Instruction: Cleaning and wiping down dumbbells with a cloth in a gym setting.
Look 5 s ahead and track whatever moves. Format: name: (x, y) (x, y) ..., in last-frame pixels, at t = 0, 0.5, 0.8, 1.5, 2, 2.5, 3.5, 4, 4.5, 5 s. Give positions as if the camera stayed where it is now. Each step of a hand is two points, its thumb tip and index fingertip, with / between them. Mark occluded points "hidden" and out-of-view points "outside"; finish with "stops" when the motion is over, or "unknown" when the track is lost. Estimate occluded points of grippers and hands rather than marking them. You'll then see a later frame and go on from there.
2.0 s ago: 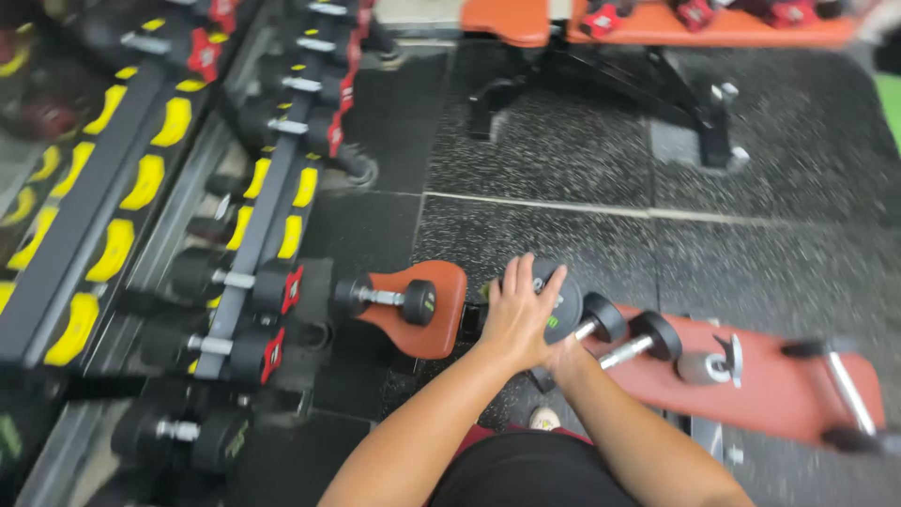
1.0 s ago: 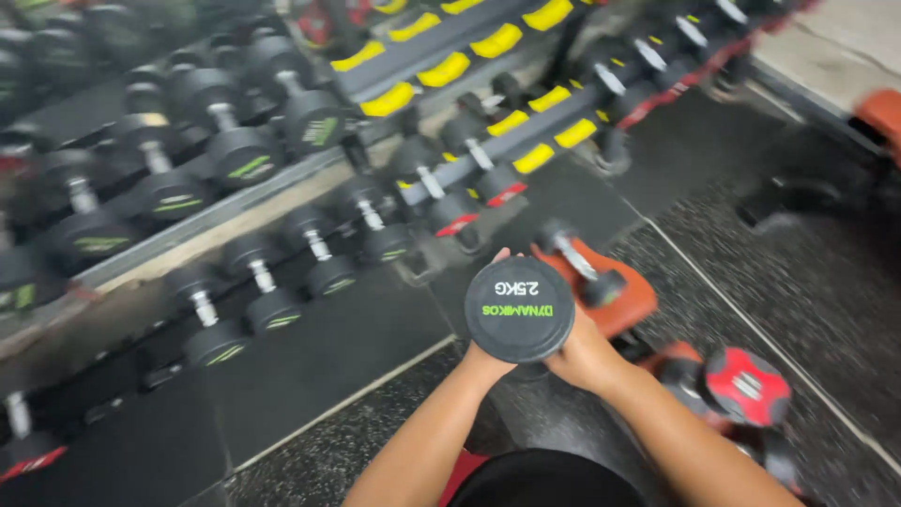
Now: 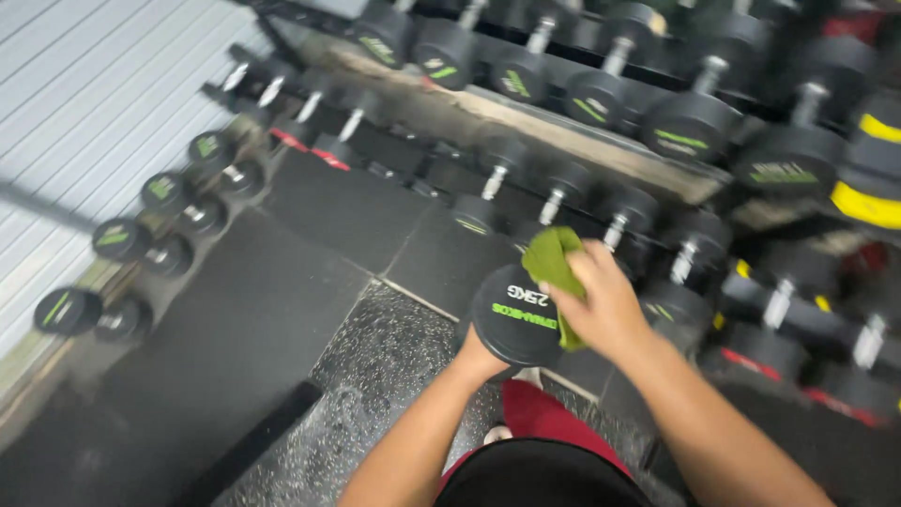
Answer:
black 2.5 kg dumbbell: (514, 321) (468, 350) (416, 332) (324, 336) (237, 309) (197, 232) (211, 76) (223, 12) (290, 14) (287, 0)
green cleaning cloth: (556, 270) (428, 296) (414, 344) (229, 309) (214, 267) (165, 224) (138, 11) outside (250, 22) outside
left hand: (543, 336)/(538, 299) (495, 346)/(476, 314) (454, 341)/(436, 319) (353, 312)/(335, 285) (269, 304)/(249, 276) (224, 231)/(212, 214) (234, 74)/(237, 58) (249, 19)/outside (314, 7)/outside outside
right hand: (547, 291)/(564, 265) (431, 317)/(427, 280) (445, 370)/(430, 342) (257, 328)/(237, 302) (237, 276)/(215, 254) (192, 218)/(165, 215) (135, 11)/(133, 0) outside (239, 27)/(255, 21) outside

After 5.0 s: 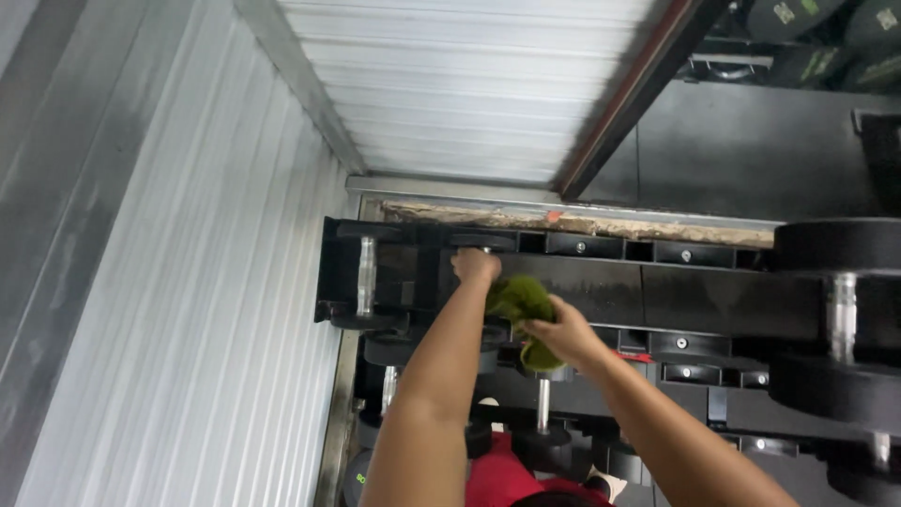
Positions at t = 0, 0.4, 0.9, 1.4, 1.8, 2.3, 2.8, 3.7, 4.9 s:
black 2.5 kg dumbbell: (481, 284) (486, 330) (486, 330) hidden hidden hidden hidden hidden hidden
green cleaning cloth: (525, 313) (627, 324) outside outside outside outside outside hidden hidden
left hand: (490, 255)/(465, 253) (562, 298)/(531, 277) outside outside outside outside outside unknown
right hand: (523, 323)/(525, 306) (617, 335)/(621, 313) outside outside outside outside outside unknown

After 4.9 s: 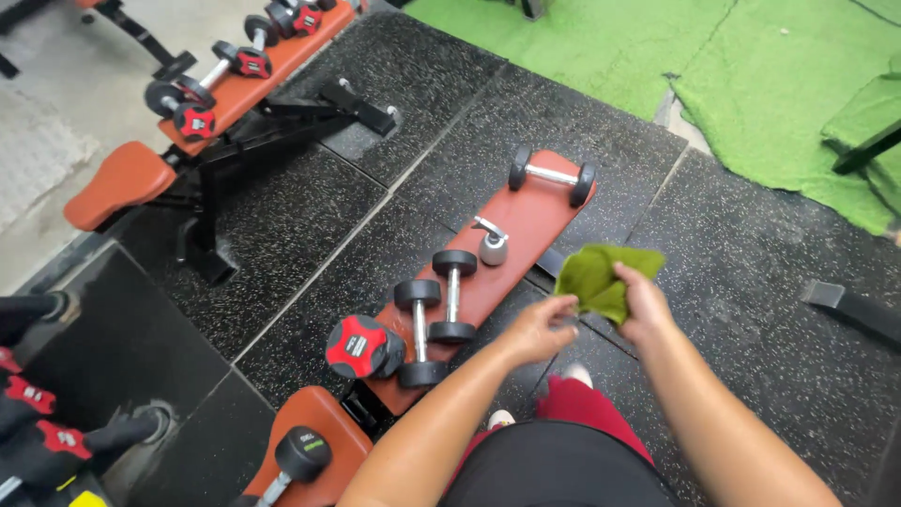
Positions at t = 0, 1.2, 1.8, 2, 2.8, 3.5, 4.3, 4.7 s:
green cleaning cloth: (605, 279) (548, 174) (563, 185) (584, 200) (447, 301) (344, 323) (367, 310) (271, 306)
black 5 kg dumbbell: (552, 175) (558, 173) (573, 185) (583, 190) (408, 271) (310, 291) (293, 320) (298, 324)
left hand: (577, 337)/(576, 298) (553, 183)/(548, 197) (563, 181)/(550, 199) (572, 172)/(556, 196) (410, 307)/(356, 282) (279, 313)/(258, 305) (239, 316)/(226, 309) (248, 316)/(236, 304)
right hand: (618, 264)/(605, 262) (553, 175)/(555, 162) (562, 190)/(560, 180) (580, 203)/(583, 201) (419, 295)/(396, 285) (325, 309)/(302, 302) (332, 301)/(338, 267) (277, 327)/(266, 284)

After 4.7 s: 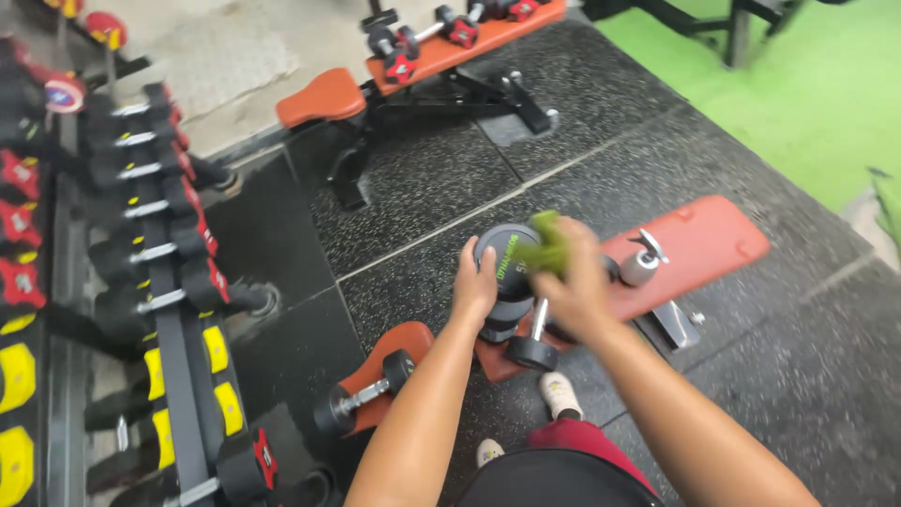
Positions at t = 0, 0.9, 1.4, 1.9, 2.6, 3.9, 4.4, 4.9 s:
green cleaning cloth: (545, 246) (526, 250) (529, 234) (528, 210) (515, 214) (522, 229) (515, 236) (512, 248)
right hand: (540, 266)/(553, 225) (538, 273)/(529, 237) (534, 265)/(524, 230) (533, 200)/(530, 179) (530, 216)/(513, 196) (543, 235)/(523, 228) (536, 238)/(518, 231) (528, 270)/(506, 256)

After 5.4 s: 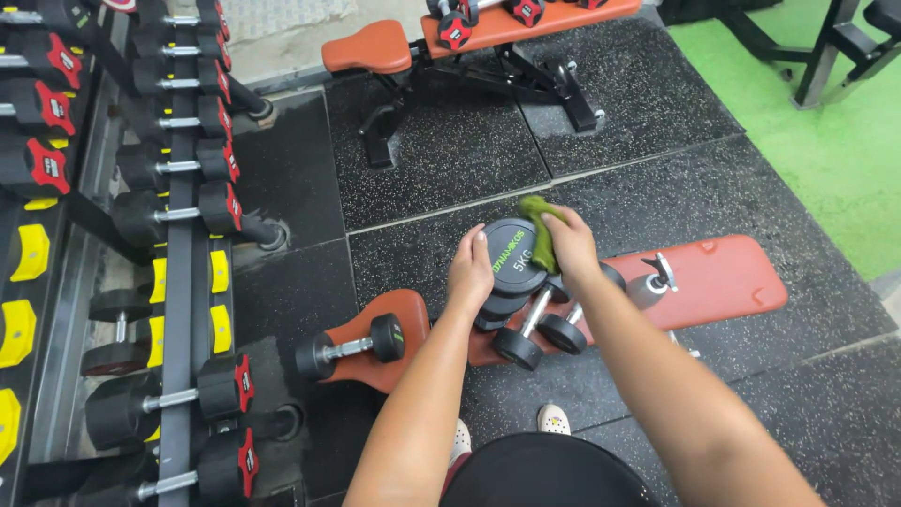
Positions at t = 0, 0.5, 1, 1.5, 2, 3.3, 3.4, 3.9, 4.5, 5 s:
green cleaning cloth: (541, 230) (550, 305) (506, 251) (520, 247) (506, 205) (505, 249) (502, 252) (521, 242) (475, 261) (522, 344)
left hand: (482, 235)/(482, 226) (478, 233)/(479, 225) (480, 235)/(480, 226) (480, 235)/(480, 226) (487, 237)/(463, 229) (480, 242)/(469, 227) (453, 242)/(430, 231) (534, 243)/(521, 215) (449, 247)/(465, 244) (489, 307)/(510, 307)
right hand: (543, 214)/(539, 206) (552, 305)/(562, 277) (527, 269)/(510, 261) (540, 274)/(519, 266) (524, 225)/(512, 205) (516, 228)/(528, 206) (516, 232)/(519, 217) (550, 226)/(526, 244) (529, 228)/(522, 232) (532, 227)/(523, 234)

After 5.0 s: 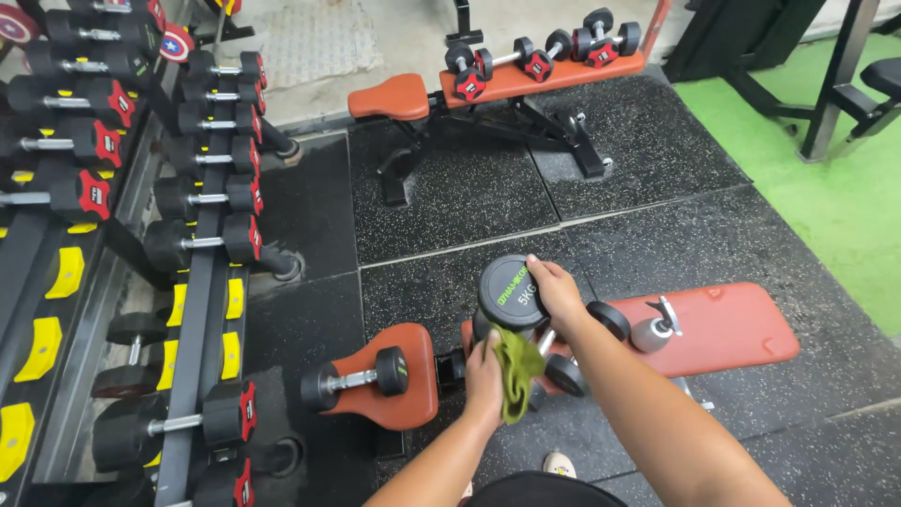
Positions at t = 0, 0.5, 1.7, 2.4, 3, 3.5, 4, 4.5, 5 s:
green cleaning cloth: (517, 369) (530, 287) (542, 271) (511, 336) (525, 338) (531, 336) (521, 342) (495, 331) (567, 280)
left hand: (486, 331)/(507, 333) (561, 319)/(521, 267) (507, 275)/(500, 237) (502, 265)/(502, 244) (518, 256)/(516, 235) (520, 254)/(516, 234) (516, 255)/(514, 237) (517, 265)/(513, 244) (515, 263)/(511, 249)
right hand: (531, 257)/(523, 264) (531, 274)/(525, 267) (547, 253)/(554, 252) (532, 311)/(525, 299) (544, 285)/(538, 275) (526, 292)/(520, 282) (511, 314)/(517, 288) (527, 316)/(519, 306) (567, 293)/(587, 272)

